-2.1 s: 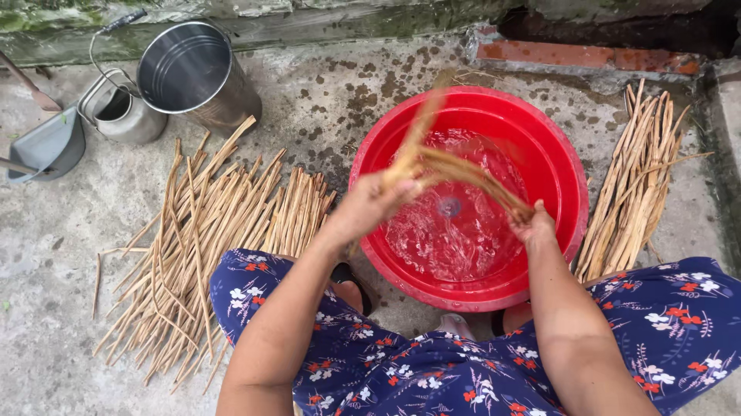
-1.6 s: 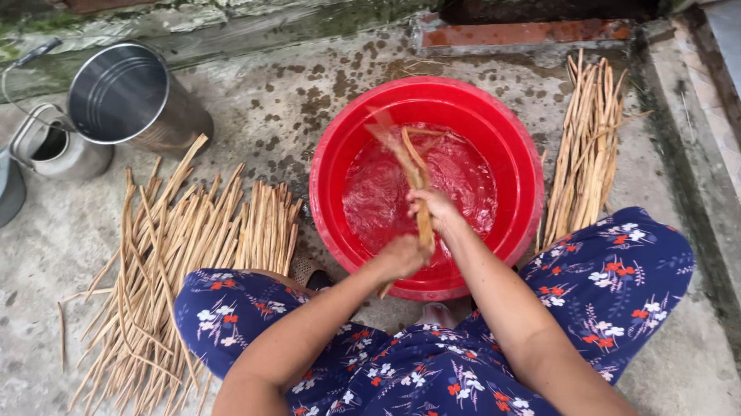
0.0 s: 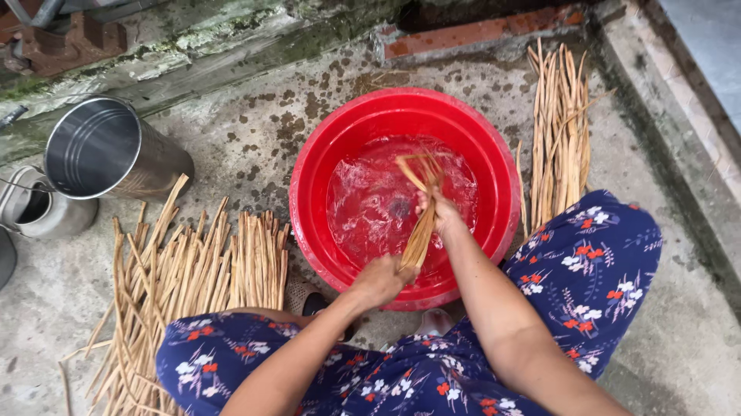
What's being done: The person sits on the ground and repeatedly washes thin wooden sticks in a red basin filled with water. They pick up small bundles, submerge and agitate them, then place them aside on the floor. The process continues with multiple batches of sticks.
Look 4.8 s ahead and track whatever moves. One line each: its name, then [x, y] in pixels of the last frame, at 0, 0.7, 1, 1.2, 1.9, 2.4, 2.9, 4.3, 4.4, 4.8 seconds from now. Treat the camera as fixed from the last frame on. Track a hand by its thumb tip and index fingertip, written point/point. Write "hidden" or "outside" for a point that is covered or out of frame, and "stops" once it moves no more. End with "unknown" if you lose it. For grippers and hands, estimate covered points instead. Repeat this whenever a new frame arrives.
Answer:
bundle of thin tan sticks: [427, 208] [412, 196] [401, 194] [384, 176] [384, 174] [435, 208] [382, 184] [420, 226] [420, 226] [340, 173]
left hand: [416, 269]/[407, 281] [413, 253]/[411, 266] [388, 240]/[390, 239] [384, 221]/[387, 234] [374, 227]/[379, 231] [421, 263]/[418, 267] [396, 243]/[391, 251] [407, 265]/[399, 257] [389, 259]/[386, 249] [340, 222]/[342, 207]
right hand: [436, 180]/[420, 186] [410, 194]/[400, 197] [447, 177]/[422, 187] [377, 197]/[367, 202] [404, 182]/[385, 193] [447, 169]/[438, 175] [380, 202]/[378, 201] [414, 202]/[406, 200] [436, 198]/[430, 197] [415, 186]/[415, 190]

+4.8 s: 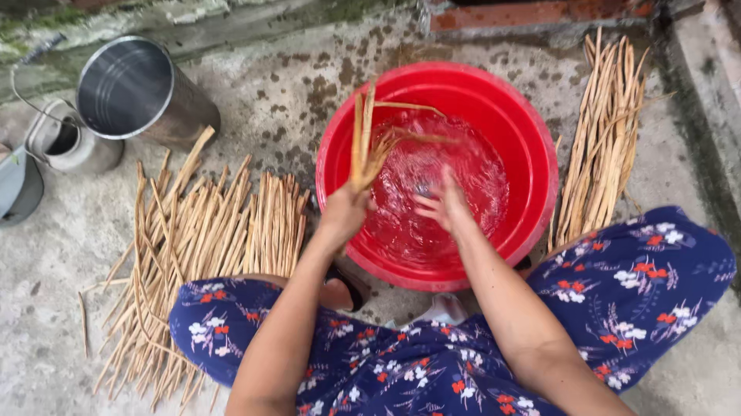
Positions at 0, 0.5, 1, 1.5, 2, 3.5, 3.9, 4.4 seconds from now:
bundle of thin tan sticks: [373, 144] [447, 213] [398, 171] [444, 208] [429, 180] [440, 175] [438, 203] [408, 158]
left hand: [366, 195]/[370, 181] [428, 268]/[419, 260] [390, 227]/[389, 225] [411, 237]/[406, 234] [392, 214]/[385, 220] [416, 226]/[405, 228] [406, 238]/[393, 237] [362, 181]/[360, 177]
right hand: [445, 168]/[444, 173] [447, 193]/[443, 192] [390, 194]/[404, 174] [474, 179]/[463, 183] [459, 227]/[465, 222] [407, 198]/[409, 193] [444, 174]/[442, 177] [451, 165]/[442, 174]

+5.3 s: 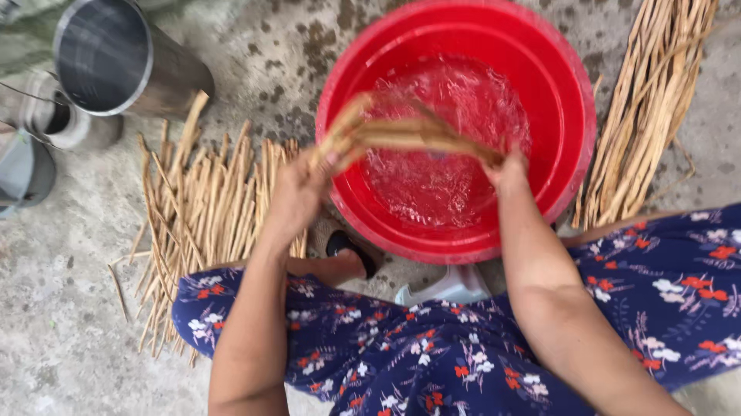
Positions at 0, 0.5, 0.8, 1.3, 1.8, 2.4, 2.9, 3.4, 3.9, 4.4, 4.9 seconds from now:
bundle of thin tan sticks: [399, 135] [422, 139] [473, 184] [413, 131] [421, 129] [425, 120] [437, 114] [442, 135] [405, 98] [473, 157] [404, 93]
left hand: [338, 158]/[346, 155] [424, 212]/[413, 211] [426, 220]/[425, 208] [413, 193]/[401, 196] [369, 163]/[378, 159] [406, 199]/[403, 181] [428, 192]/[422, 192] [464, 218]/[451, 216] [380, 139]/[383, 134] [466, 211]/[453, 211] [385, 137]/[391, 139]
right hand: [516, 135]/[504, 142] [409, 159]/[413, 151] [491, 153]/[485, 154] [399, 141]/[399, 138] [521, 132]/[507, 133] [414, 183]/[417, 172] [449, 171]/[470, 168] [438, 153]/[432, 154] [460, 98]/[457, 100] [472, 122]/[461, 118] [475, 103]/[459, 112]

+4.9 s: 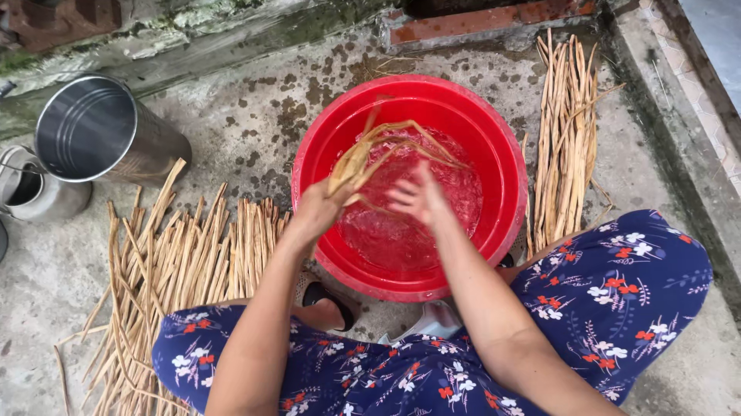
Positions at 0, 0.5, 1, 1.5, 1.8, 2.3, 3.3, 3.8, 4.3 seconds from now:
bundle of thin tan sticks: [365, 156] [418, 210] [343, 149] [376, 175] [364, 170] [391, 156] [360, 166] [359, 133] [594, 124]
left hand: [351, 192]/[356, 194] [410, 254]/[397, 249] [345, 212]/[338, 203] [377, 240]/[368, 247] [387, 232]/[389, 238] [404, 197]/[403, 204] [365, 142]/[370, 138] [302, 81]/[308, 80] [481, 78]/[471, 77]
right hand: [425, 162]/[413, 171] [418, 189]/[410, 189] [441, 216]/[437, 219] [433, 220]/[442, 222] [424, 210]/[429, 215] [400, 173]/[394, 187] [382, 209]/[383, 198] [436, 194]/[444, 191] [571, 158]/[572, 158]

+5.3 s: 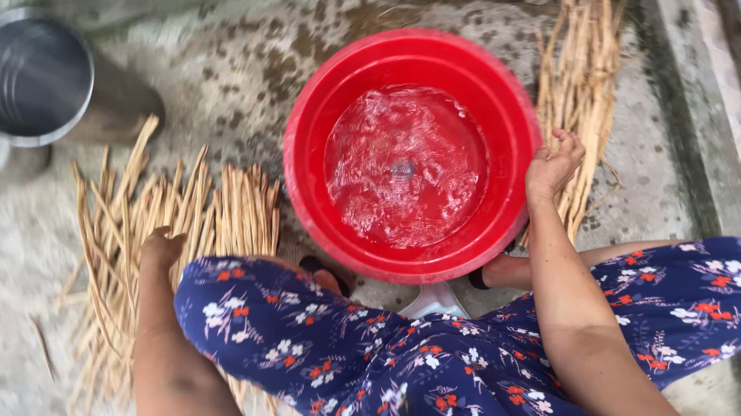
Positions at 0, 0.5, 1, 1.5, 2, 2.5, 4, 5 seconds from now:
bundle of thin tan sticks: hidden hidden [237, 216] [183, 157] [350, 119] [359, 149] [375, 122] [412, 179]
left hand: [194, 226]/[169, 216] [240, 250]/[205, 243] [253, 253]/[240, 258] [192, 206]/[174, 197] [346, 144]/[359, 124] [368, 183]/[337, 174] [399, 185]/[394, 190] [362, 198]/[361, 188]
right hand: [544, 150]/[553, 133] [438, 203]/[437, 188] [429, 213]/[426, 203] [414, 189]/[410, 181] [462, 161]/[461, 149] [421, 166]/[438, 152] [383, 216]/[379, 210] [474, 142]/[458, 153]

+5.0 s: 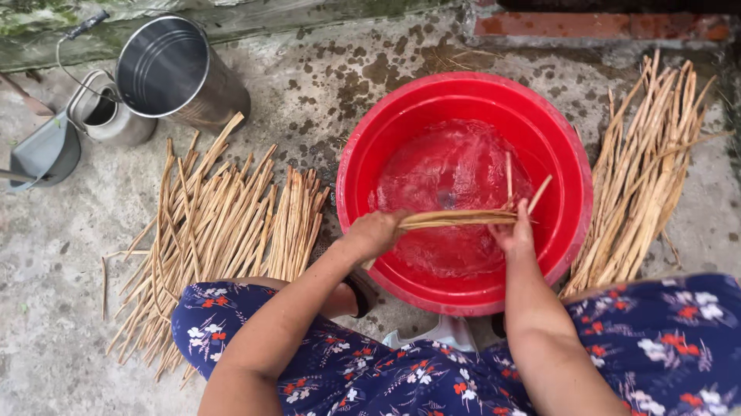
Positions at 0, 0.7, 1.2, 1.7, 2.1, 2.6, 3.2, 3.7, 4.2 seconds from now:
bundle of thin tan sticks: [454, 217] [450, 173] [444, 194] [464, 213] [445, 156] [491, 226] [464, 198] [446, 154] [477, 208]
left hand: [400, 225]/[401, 214] [409, 228]/[401, 226] [454, 262]/[447, 261] [425, 248]/[414, 229] [430, 217]/[424, 227] [467, 262]/[457, 245] [456, 251]/[444, 258] [411, 199]/[410, 195] [464, 276]/[447, 273]
right hand: [526, 194]/[507, 201] [492, 224]/[494, 225] [434, 228]/[435, 223] [537, 168]/[512, 168] [445, 177]/[427, 184] [524, 179]/[515, 175] [464, 180]/[454, 181] [512, 178]/[486, 185] [474, 187]/[470, 185]

